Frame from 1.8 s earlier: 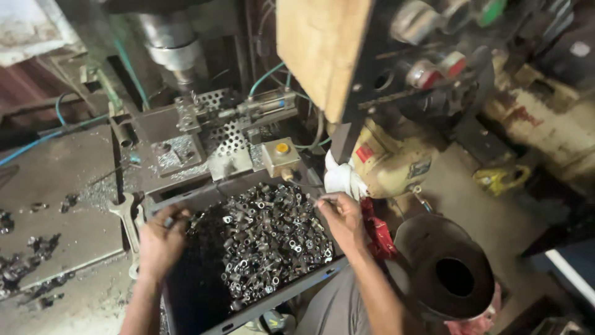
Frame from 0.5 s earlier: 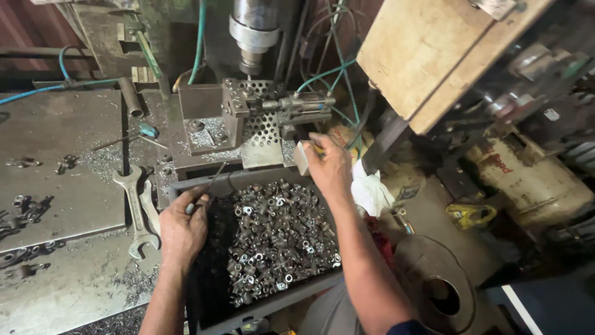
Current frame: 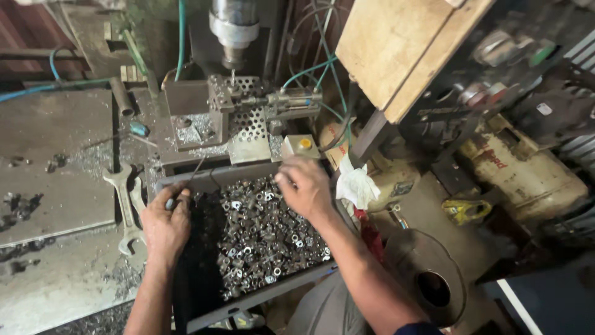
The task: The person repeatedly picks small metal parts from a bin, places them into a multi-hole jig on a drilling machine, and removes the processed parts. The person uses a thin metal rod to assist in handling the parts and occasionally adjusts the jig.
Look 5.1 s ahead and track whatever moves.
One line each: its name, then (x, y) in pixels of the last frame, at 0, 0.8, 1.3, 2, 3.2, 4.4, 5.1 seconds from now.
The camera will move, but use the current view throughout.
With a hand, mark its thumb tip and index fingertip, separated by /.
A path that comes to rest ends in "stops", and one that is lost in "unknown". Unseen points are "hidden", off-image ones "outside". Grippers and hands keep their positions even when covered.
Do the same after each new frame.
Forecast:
thin metal rod with blue handle: (189, 180) (190, 180) (188, 181) (190, 181) (186, 176) (147, 262) (222, 241)
left hand: (186, 194)/(183, 184) (186, 193)/(185, 185) (185, 193)/(185, 185) (186, 195)/(185, 186) (186, 188)/(185, 179) (143, 291)/(155, 274) (237, 260)/(233, 242)
right hand: (280, 176)/(285, 169) (240, 287)/(236, 242) (207, 245)/(221, 198) (258, 229)/(256, 198) (316, 249)/(323, 244) (281, 253)/(285, 238) (284, 251)/(282, 235)

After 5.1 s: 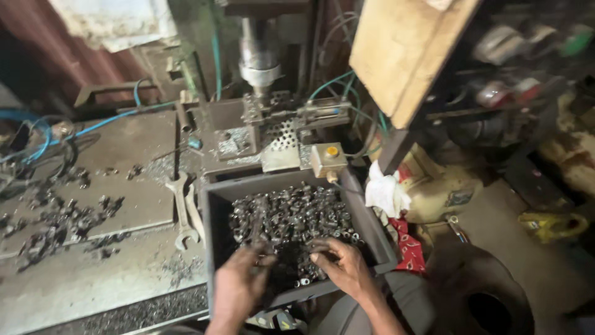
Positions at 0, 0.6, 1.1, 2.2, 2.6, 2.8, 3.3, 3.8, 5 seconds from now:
thin metal rod with blue handle: (255, 244) (254, 179) (253, 122) (247, 206) (246, 202) (245, 200) (245, 197) (246, 199) (10, 252)
small metal fitting: (263, 253) (340, 242) (350, 242) (323, 230) (280, 140) (282, 125) (273, 116) (267, 112) (267, 112)
left hand: (269, 263)/(265, 246) (302, 236)/(311, 222) (244, 127)/(244, 130) (241, 226)/(241, 211) (242, 225)/(241, 210) (242, 223)/(242, 207) (241, 220)/(242, 203) (241, 223)/(240, 204) (28, 260)/(26, 256)
right hand: (314, 257)/(314, 242) (339, 245)/(336, 235) (355, 230)/(342, 229) (324, 240)/(324, 226) (290, 136)/(291, 134) (292, 122)/(293, 122) (284, 122)/(285, 117) (326, 159)/(331, 145) (291, 267)/(293, 250)

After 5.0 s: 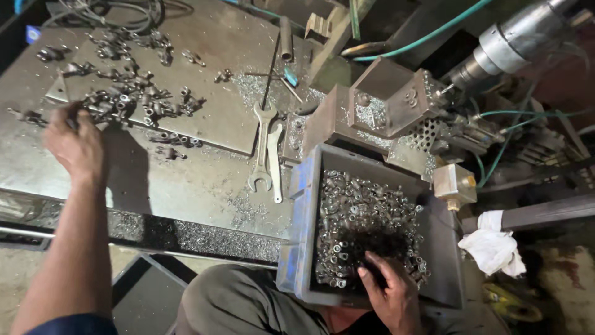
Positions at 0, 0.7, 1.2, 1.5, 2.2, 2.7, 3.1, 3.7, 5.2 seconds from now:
thin metal rod with blue handle: (66, 96) (163, 118) (219, 130) (228, 144) (233, 186) (260, 173) (388, 251) (418, 125) (333, 154)
small metal fitting: hidden hidden hidden hidden hidden (263, 199) (391, 265) (396, 266) (392, 256)
handful of small metal fittings: (104, 104) (130, 96) (217, 154) (233, 168) (231, 177) (241, 186) stops
left hand: (82, 115)/(79, 109) (128, 87)/(122, 86) (214, 148)/(213, 141) (233, 162)/(230, 156) (228, 208)/(240, 197) (268, 201)/(268, 193) (380, 274)/(386, 261) (412, 140)/(408, 130) (333, 162)/(328, 153)
right hand: (364, 270)/(370, 253) (367, 276)/(373, 262) (363, 271)/(369, 259) (361, 268)/(367, 256) (363, 274)/(370, 260) (367, 274)/(370, 255) (364, 258)/(363, 242) (388, 257)/(383, 253) (384, 259)/(378, 246)

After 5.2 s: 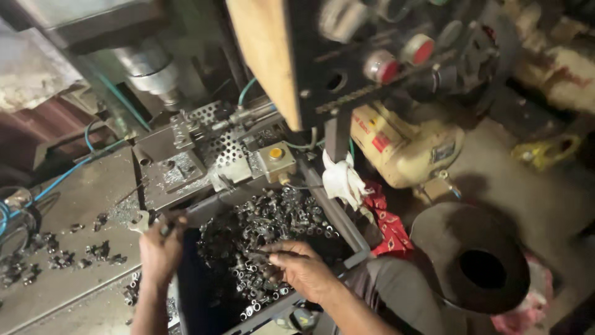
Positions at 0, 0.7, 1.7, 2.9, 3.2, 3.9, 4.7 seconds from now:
thin metal rod with blue handle: (181, 213) (199, 221) (197, 220) (185, 211) (132, 285) hidden hidden
small metal fitting: (261, 257) (229, 153) (195, 130) stops
left hand: (182, 220)/(180, 215) (197, 233)/(193, 224) (195, 233)/(192, 223) (184, 234)/(179, 223) (129, 287)/(124, 281) (156, 306)/(150, 296) (157, 302)/(147, 301)
right hand: (274, 257)/(265, 251) (237, 148)/(239, 145) (274, 161)/(278, 144) (281, 258)/(281, 242) (280, 259)/(279, 243) (284, 257)/(283, 241) (284, 251)/(283, 237)

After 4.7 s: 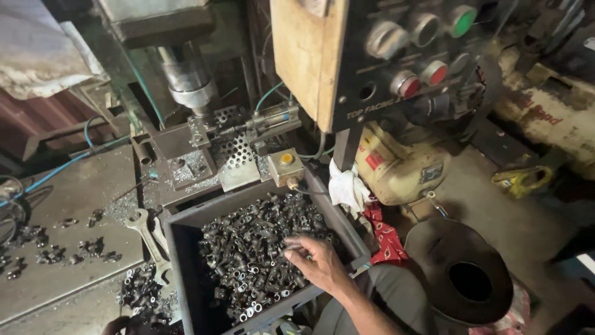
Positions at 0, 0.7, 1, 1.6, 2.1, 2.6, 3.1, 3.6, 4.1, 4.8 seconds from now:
thin metal rod with blue handle: hidden (272, 240) (266, 243) (184, 151) (205, 138) (207, 137) (204, 139) (193, 210) (202, 208) (201, 209)
small metal fitting: hidden (278, 257) (280, 256) (296, 240) (286, 244) (286, 243) (286, 239) (290, 238) (237, 172) (239, 166)
left hand: (149, 304)/(138, 302) (275, 261)/(271, 260) (271, 254)/(275, 256) (188, 162)/(187, 156) (194, 142)/(190, 147) (199, 141)/(195, 144) (201, 144)/(194, 139) (191, 218)/(188, 210) (196, 229)/(194, 214) (196, 227)/(195, 214)
right hand: (287, 255)/(286, 241) (288, 265)/(282, 244) (285, 269)/(281, 250) (291, 253)/(289, 241) (288, 253)/(289, 248) (290, 250)/(290, 248) (293, 249)/(292, 243) (299, 244)/(297, 238) (247, 168)/(247, 168) (253, 161)/(252, 157)

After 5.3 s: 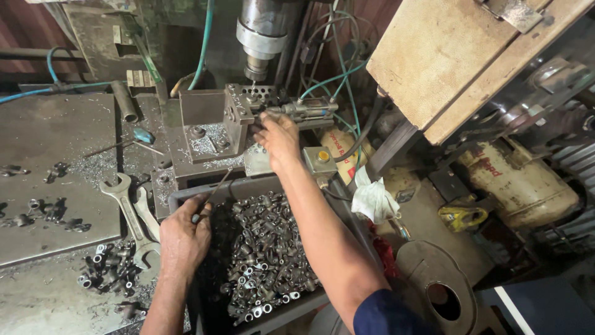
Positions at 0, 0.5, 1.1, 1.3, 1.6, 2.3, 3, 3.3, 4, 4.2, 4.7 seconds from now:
thin metal rod with blue handle: (214, 191) (214, 190) (216, 190) (215, 191) (211, 191) (63, 267) (60, 270) (113, 284) (313, 226) (317, 235) (282, 246)
small metal fitting: (259, 121) (255, 109) stops
small metal fitting: hidden hidden hidden hidden hidden hidden hidden (113, 277) (304, 240) (310, 243) (307, 244)
left hand: (207, 208)/(205, 195) (208, 209)/(205, 196) (205, 213)/(204, 196) (203, 215)/(204, 192) (198, 216)/(199, 197) (99, 287)/(84, 270) (92, 293)/(95, 284) (129, 283)/(125, 276) (295, 275)/(309, 246) (300, 281)/(314, 251) (272, 286)/(281, 261)
right hand: (262, 115)/(264, 114) (296, 160)/(295, 144) (313, 165)/(323, 155) (308, 193)/(321, 170) (291, 271)/(295, 246) (299, 268)/(300, 251) (301, 267)/(304, 245) (301, 265)/(299, 247) (304, 253)/(299, 242) (310, 255)/(304, 242) (307, 259)/(301, 240)

